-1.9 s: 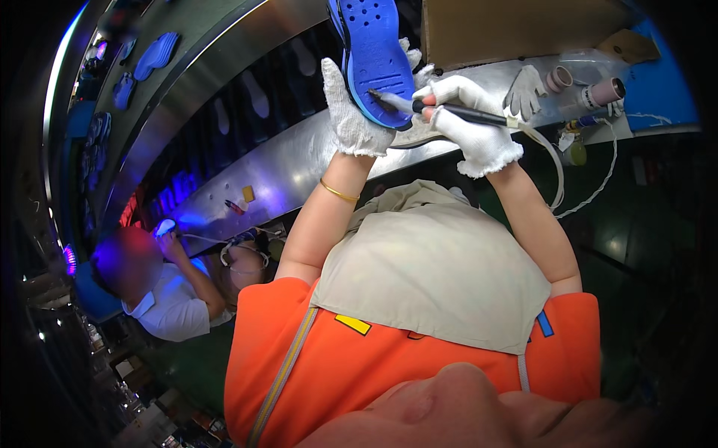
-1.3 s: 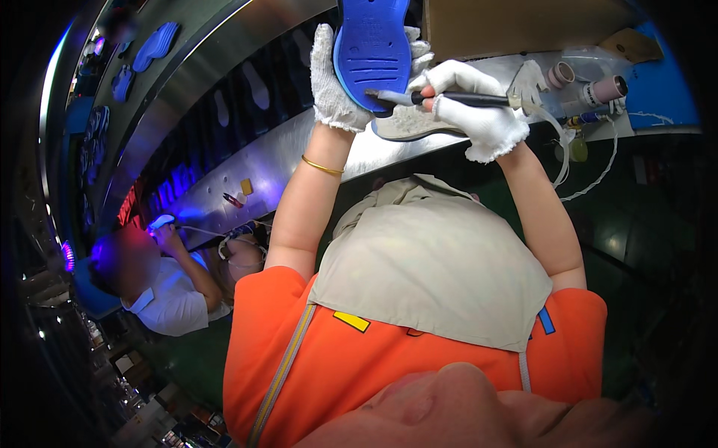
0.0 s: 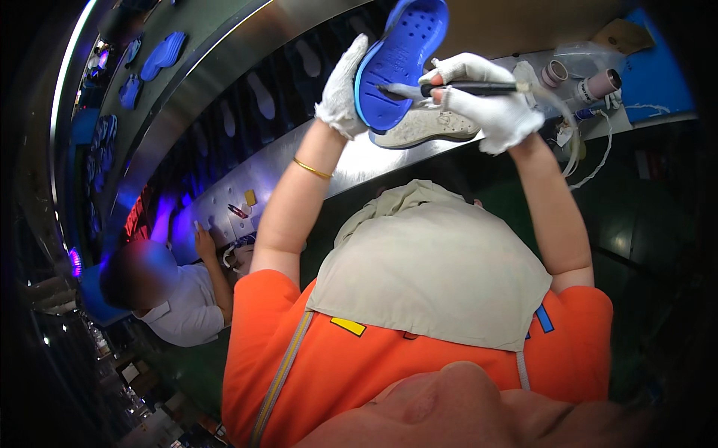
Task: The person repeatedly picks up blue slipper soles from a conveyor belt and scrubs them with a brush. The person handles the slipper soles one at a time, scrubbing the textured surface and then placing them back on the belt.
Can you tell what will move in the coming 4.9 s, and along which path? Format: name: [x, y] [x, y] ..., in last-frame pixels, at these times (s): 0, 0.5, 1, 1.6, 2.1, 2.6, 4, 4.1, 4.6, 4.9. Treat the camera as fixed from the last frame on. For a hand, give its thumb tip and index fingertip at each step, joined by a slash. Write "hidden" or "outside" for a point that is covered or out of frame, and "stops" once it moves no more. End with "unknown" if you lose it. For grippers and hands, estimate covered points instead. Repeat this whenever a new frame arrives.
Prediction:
black-handled brush with hose: [454, 88] [444, 111] [457, 82] [455, 80] [537, 81] [478, 77] [455, 92] [452, 89] [433, 126] [438, 147]
blue slipper sole: [399, 63] [395, 70] [397, 71] [387, 73] outside outside outside hidden hidden hidden
blue slipper sole: [164, 54] [164, 54] [164, 54] [164, 54] [164, 54] [159, 58] [390, 137] [402, 135] [399, 133] [390, 145]
left hand: [356, 37]/[412, 47] [353, 63]/[407, 60] [346, 65]/[400, 56] [343, 61]/[392, 59] outside [192, 41]/[186, 36] [332, 91]/[391, 75] [338, 93]/[402, 77] [349, 93]/[399, 86] [338, 99]/[394, 98]
right hand: [439, 96]/[437, 88] [415, 115]/[416, 103] [444, 80]/[445, 68] [436, 86]/[432, 74] [524, 84]/[532, 68] [464, 82]/[469, 67] [440, 94]/[441, 59] [432, 93]/[434, 61] [422, 127]/[418, 111] [422, 157]/[423, 143]

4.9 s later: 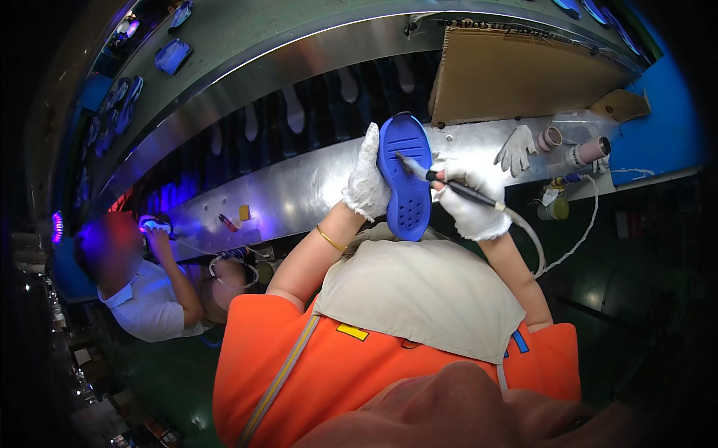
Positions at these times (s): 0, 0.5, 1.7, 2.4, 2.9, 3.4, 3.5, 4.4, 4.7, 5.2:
black-handled brush with hose: [451, 185] [453, 201] [438, 171] [440, 149] [450, 146] [441, 156] [447, 151] [440, 177] [441, 174] [450, 172]
blue slipper sole: [406, 177] [406, 167] [396, 131] [386, 136] [359, 146] [404, 146] [402, 143] [393, 115] [393, 111] [400, 115]
left hand: [368, 126]/[416, 136] [361, 134]/[426, 146] [347, 88]/[420, 99] [397, 82]/[414, 103] [338, 110]/[385, 127] [366, 117]/[420, 119] [358, 113]/[416, 115] [350, 105]/[408, 99] [346, 103]/[409, 94] [357, 91]/[421, 96]
right hand: [435, 191]/[439, 179] [436, 202]/[441, 198] [427, 182]/[429, 174] [427, 160]/[425, 152] [435, 153]/[438, 139] [423, 159]/[426, 142] [426, 157]/[431, 139] [423, 178]/[426, 167] [424, 177]/[425, 168] [433, 176]/[431, 168]

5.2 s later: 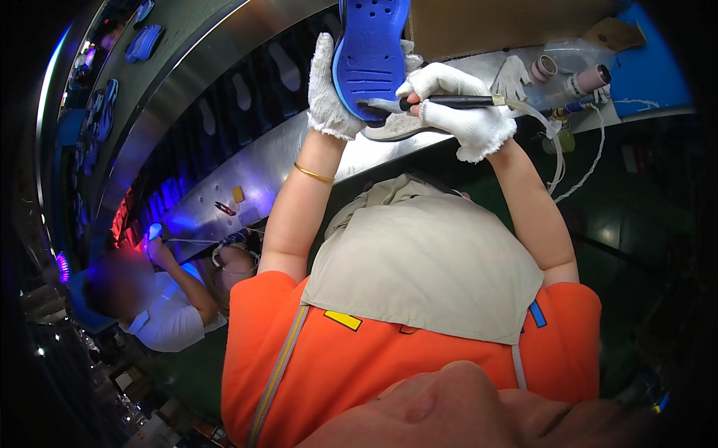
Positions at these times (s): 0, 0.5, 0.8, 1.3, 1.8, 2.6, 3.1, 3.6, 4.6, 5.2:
black-handled brush with hose: [438, 103] [427, 109] [430, 104] [474, 87] [459, 83] [458, 70] [469, 88] [438, 130] [437, 152] [444, 131]
blue slipper sole: [371, 54] [390, 56] [404, 76] [408, 75] [397, 66] [400, 69] [392, 66] [381, 69] [393, 75] [388, 77]
left hand: [318, 39]/[391, 31] [349, 25]/[394, 35] [392, 41]/[412, 67] [385, 36]/[419, 60] [353, 56]/[405, 50] [358, 55]/[410, 49] [355, 47]/[404, 44] [346, 57]/[390, 53] [359, 59]/[402, 63] [356, 55]/[401, 58]
right hand: [419, 111]/[415, 102] [418, 123]/[413, 109] [412, 121]/[407, 115] [459, 107]/[447, 96] [437, 86]/[437, 76] [434, 69]/[434, 58] [459, 92]/[456, 83] [418, 129]/[414, 113] [415, 137]/[412, 129] [421, 127]/[424, 115]

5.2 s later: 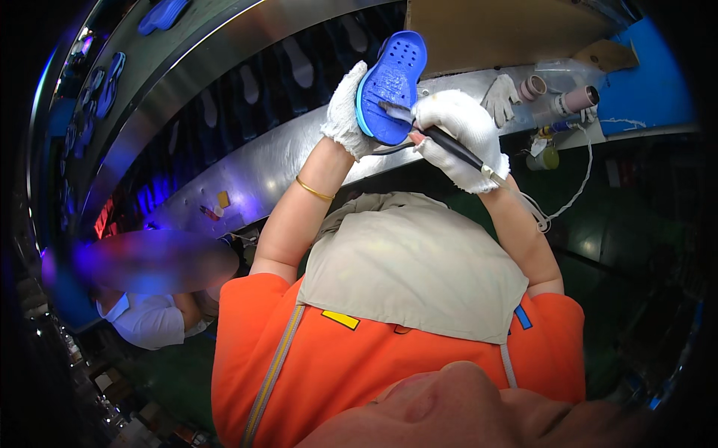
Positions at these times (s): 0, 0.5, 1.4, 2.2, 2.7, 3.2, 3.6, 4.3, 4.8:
black-handled brush with hose: [444, 139] [519, 88] [464, 106] [460, 88] [446, 129] [446, 111] [432, 160] [414, 148] [422, 131]
blue slipper sole: [390, 87] outside outside hidden hidden hidden hidden hidden hidden
blue slipper sole: [164, 13] [164, 13] outside [381, 102] [383, 121] [401, 121] [388, 127] [335, 82] [342, 64]
left hand: [362, 64]/[406, 69] outside outside [329, 65]/[390, 64] [331, 76]/[394, 73] [343, 72]/[402, 73] [333, 70]/[395, 78] [268, 87]/[376, 57] [256, 67]/[378, 38]
right hand: [422, 134]/[427, 123] [556, 102]/[537, 86] [450, 100]/[446, 92] [445, 90]/[449, 71] [431, 128]/[434, 124] [421, 113]/[428, 95] [413, 161]/[417, 150] [399, 155]/[402, 145] [405, 143]/[406, 128]

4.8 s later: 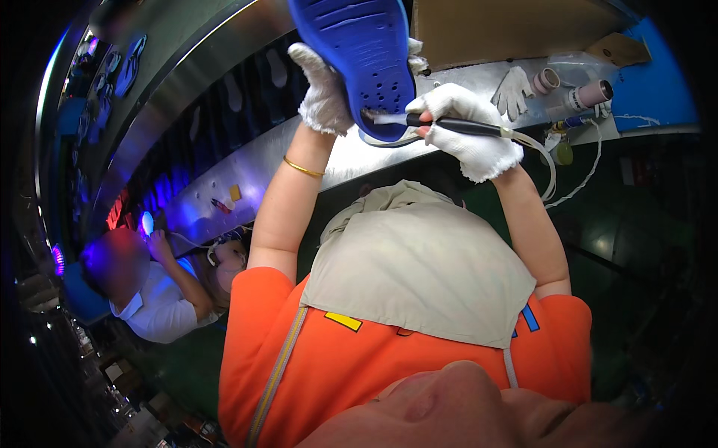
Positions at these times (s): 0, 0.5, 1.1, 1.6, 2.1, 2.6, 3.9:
black-handled brush with hose: [442, 123] [431, 131] [450, 102] [471, 109] [459, 101] [448, 119] [437, 133]
blue slipper sole: [365, 56] [393, 70] [386, 78] [348, 100] [416, 113] [395, 93] [367, 54]
left hand: [275, 58]/[397, 30] [376, 28]/[410, 49] [382, 25]/[415, 53] [325, 57]/[384, 69] [372, 68]/[428, 72] [344, 56]/[404, 53] [300, 45]/[385, 19]
right hand: [425, 134]/[426, 120] [419, 138]/[415, 133] [436, 117]/[434, 108] [457, 113]/[456, 97] [439, 102]/[442, 81] [428, 124]/[429, 106] [422, 136]/[419, 125]

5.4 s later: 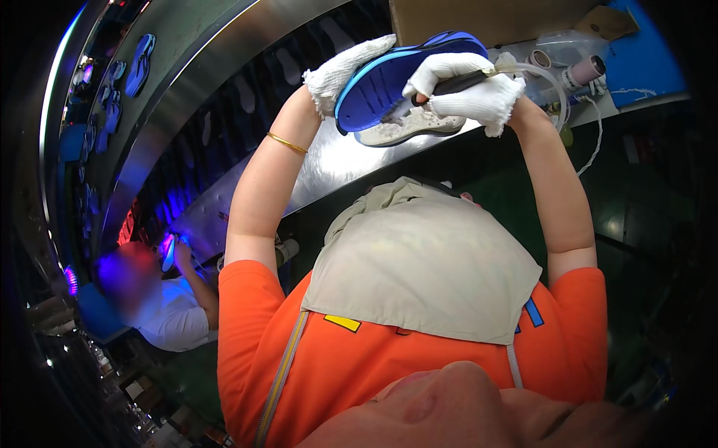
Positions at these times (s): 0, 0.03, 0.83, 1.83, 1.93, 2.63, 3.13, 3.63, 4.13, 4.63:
black-handled brush with hose: [443, 88] [443, 88] [438, 89] [451, 52] [448, 52] [528, 84] [494, 78] [453, 74] [471, 68] [387, 73]
blue slipper sole: [398, 78] [398, 76] [384, 66] [378, 69] [379, 70] [352, 5] outside stops
blue slipper sole: [140, 65] [140, 65] [140, 65] [140, 65] [140, 65] [140, 65] [140, 65] [144, 62] [152, 86] [346, 125]
left hand: [387, 37]/[407, 60] [388, 37]/[407, 60] [339, 63]/[385, 50] [333, 60]/[391, 55] [332, 57]/[391, 52] outside [173, 13]/[146, 10] [154, 48]/[134, 66] [146, 73]/[157, 56] [280, 105]/[339, 73]
right hand: [430, 105]/[425, 100] [432, 103]/[426, 99] [416, 89]/[416, 81] [430, 61]/[425, 46] [433, 64]/[427, 49] [505, 83]/[511, 58] [484, 82]/[489, 66] [444, 82]/[447, 68] [461, 69]/[457, 47] [368, 84]/[368, 63]

